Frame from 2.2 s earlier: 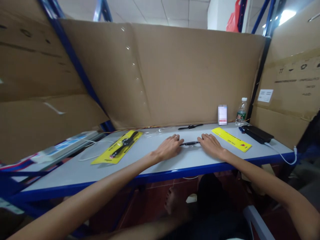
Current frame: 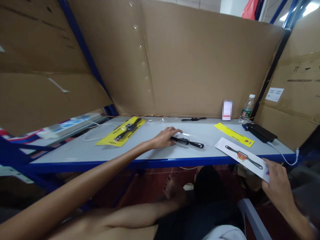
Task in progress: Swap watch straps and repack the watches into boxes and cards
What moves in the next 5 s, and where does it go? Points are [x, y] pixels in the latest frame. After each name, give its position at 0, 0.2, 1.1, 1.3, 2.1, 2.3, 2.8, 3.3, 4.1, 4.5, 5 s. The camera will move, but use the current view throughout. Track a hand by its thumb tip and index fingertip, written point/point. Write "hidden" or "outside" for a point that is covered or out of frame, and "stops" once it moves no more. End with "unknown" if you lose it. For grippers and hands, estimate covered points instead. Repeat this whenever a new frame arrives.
yellow and white backing card: [242, 157] [239, 156] [237, 156] [237, 157] [237, 159] [238, 159] [239, 157] [236, 156] [237, 159] [233, 159] [223, 157]
right hand: [266, 177]/[261, 160] [263, 175]/[259, 154] [266, 168]/[248, 153] [266, 169]/[248, 153] [269, 172]/[251, 157] [269, 172]/[251, 157] [271, 171]/[250, 156] [265, 170]/[248, 154] [266, 174]/[248, 157] [261, 173]/[245, 155] [248, 170]/[236, 152]

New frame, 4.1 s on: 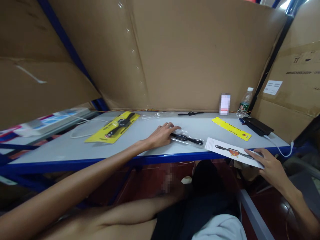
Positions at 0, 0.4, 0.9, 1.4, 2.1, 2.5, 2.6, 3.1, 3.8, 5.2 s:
black spokeshave tool: [182, 138] [183, 139] [181, 138] [179, 135] [175, 130] [176, 130] [174, 129] hidden hidden hidden
clear plastic blister tray: [183, 139] [184, 139] [182, 139] [179, 134] [175, 127] [176, 128] [174, 129] hidden hidden hidden
yellow and white backing card: [234, 153] [230, 152] [220, 151] [202, 141] [204, 132] [205, 131] [202, 131] [193, 131] [194, 131] [197, 137]
left hand: [169, 137]/[180, 128] [170, 138]/[181, 130] [171, 138]/[182, 129] [172, 138]/[179, 131] [169, 126]/[168, 119] [168, 119]/[173, 123] [168, 118]/[174, 123] [171, 120]/[182, 120] [171, 120]/[180, 122] [186, 133]/[177, 137]
right hand: [262, 166]/[245, 150] [257, 165]/[242, 149] [245, 163]/[233, 145] [223, 149]/[222, 133] [222, 133]/[228, 137] [222, 132]/[227, 132] [220, 131]/[225, 131] [213, 131]/[218, 132] [217, 133]/[215, 130] [216, 135]/[219, 128]

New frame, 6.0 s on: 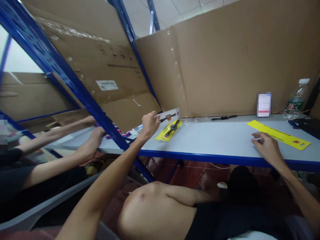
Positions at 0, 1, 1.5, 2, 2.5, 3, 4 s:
yellow and white backing card: [168, 117] [174, 125] [177, 128] stops
black spokeshave tool: [224, 118] [224, 118] [224, 118] [224, 118] [223, 117] [227, 120] [229, 133]
clear plastic blister tray: [193, 121] [193, 121] [203, 122] [210, 127] [219, 133] [217, 133] [233, 127]
right hand: [252, 139]/[252, 136] [253, 139]/[250, 140] [252, 140]/[249, 140] [241, 131]/[240, 129] [235, 120]/[233, 119] [237, 126]/[235, 124] [247, 119]/[246, 117]

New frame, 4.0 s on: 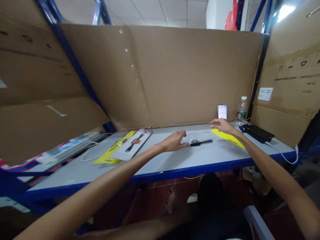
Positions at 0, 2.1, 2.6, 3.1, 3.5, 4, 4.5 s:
black spokeshave tool: [194, 143] [194, 143] [194, 145] [191, 143] [188, 137] [189, 143] [186, 144]
clear plastic blister tray: [198, 136] [187, 142] [188, 149] [184, 147] [182, 142] [182, 146] [173, 145]
left hand: [188, 145]/[186, 139] [181, 144]/[181, 143] [181, 151]/[181, 145] [178, 149]/[176, 145] [174, 143]/[174, 139] [176, 147]/[175, 145] [181, 147]/[177, 147]
right hand: [210, 127]/[209, 126] [202, 143]/[201, 139] [204, 149]/[207, 144] [203, 145]/[204, 141] [200, 139]/[200, 135] [197, 144]/[197, 140] [202, 136]/[199, 132]

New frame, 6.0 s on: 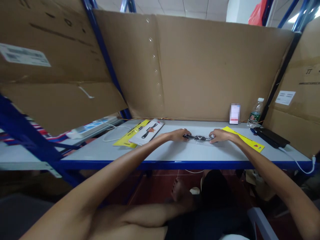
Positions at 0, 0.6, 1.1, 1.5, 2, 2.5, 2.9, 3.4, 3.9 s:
black spokeshave tool: [199, 138] [199, 140] [199, 136] [200, 139] [194, 140] [188, 142] stops
clear plastic blister tray: [199, 141] [199, 142] [199, 138] [203, 140] [199, 142] [190, 143] stops
yellow and white backing card: [243, 139] [243, 139] [243, 139] [243, 139] [245, 138] [253, 155] [250, 164] [238, 172] [235, 171]
left hand: [187, 141]/[191, 138] [186, 145]/[186, 141] [188, 137]/[186, 137] [198, 144]/[196, 132] [188, 143]/[190, 133] [176, 143]/[186, 133] [176, 143]/[186, 134] stops
right hand: [210, 143]/[210, 139] [209, 145]/[212, 140] [212, 136]/[210, 135] [225, 139]/[226, 136] [251, 148]/[255, 145] [279, 172]/[267, 161] [277, 190]/[269, 179] [269, 197]/[255, 188] [272, 192]/[254, 184]

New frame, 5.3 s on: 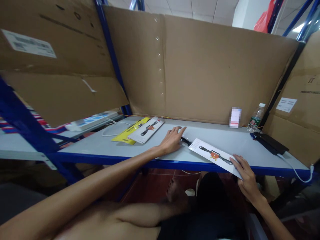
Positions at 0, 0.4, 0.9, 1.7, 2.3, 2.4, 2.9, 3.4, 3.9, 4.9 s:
black spokeshave tool: [186, 141] [188, 141] [188, 141] [189, 140] hidden hidden hidden hidden hidden [202, 143]
clear plastic blister tray: [186, 139] [188, 138] [189, 138] [189, 142] hidden hidden hidden hidden hidden [203, 145]
yellow and white backing card: [215, 156] [218, 155] [220, 154] [220, 146] [203, 143] [203, 143] [203, 143] [203, 144] [202, 142] [203, 148]
left hand: [177, 143]/[186, 128] [184, 138]/[183, 133] [184, 137]/[183, 136] [183, 135]/[184, 138] [183, 135]/[183, 138] [183, 135]/[183, 138] [183, 135]/[182, 138] [181, 135]/[182, 137] [181, 139]/[184, 132] [155, 131]/[149, 121]
right hand: [242, 175]/[230, 158] [244, 172]/[240, 152] [245, 164]/[245, 162] [238, 147]/[242, 147] [222, 145]/[228, 145] [221, 145]/[227, 145] [222, 145]/[227, 147] [219, 147]/[225, 150] [218, 149]/[220, 154] [212, 164]/[214, 160]

